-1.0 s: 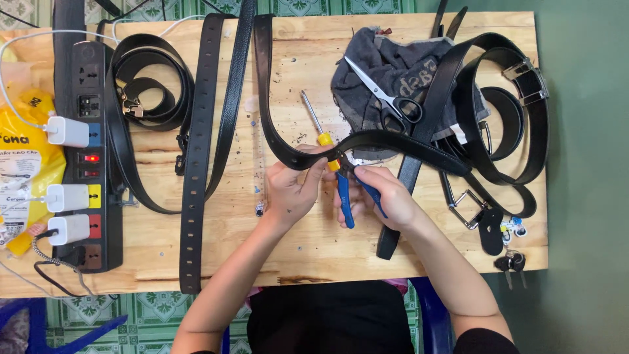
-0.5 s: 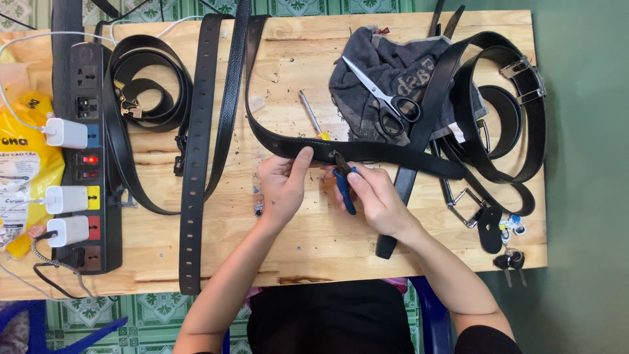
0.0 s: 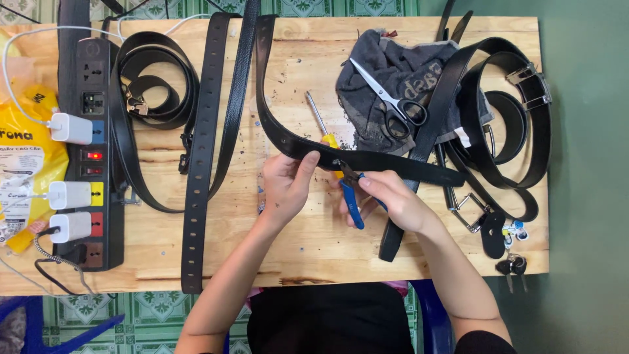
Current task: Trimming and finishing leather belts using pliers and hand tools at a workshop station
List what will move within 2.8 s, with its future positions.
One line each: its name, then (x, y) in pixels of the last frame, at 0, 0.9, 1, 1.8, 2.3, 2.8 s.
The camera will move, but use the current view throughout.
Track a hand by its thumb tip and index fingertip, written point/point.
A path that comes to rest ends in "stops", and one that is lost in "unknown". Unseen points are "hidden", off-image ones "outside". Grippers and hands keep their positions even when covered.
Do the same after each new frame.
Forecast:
blue-handled pliers: (353, 188) (348, 187) stops
right hand: (358, 181)/(342, 205) (350, 172)/(341, 201) (350, 174)/(345, 204) (342, 192)/(336, 192) (343, 179)/(335, 206) (345, 179)/(345, 205)

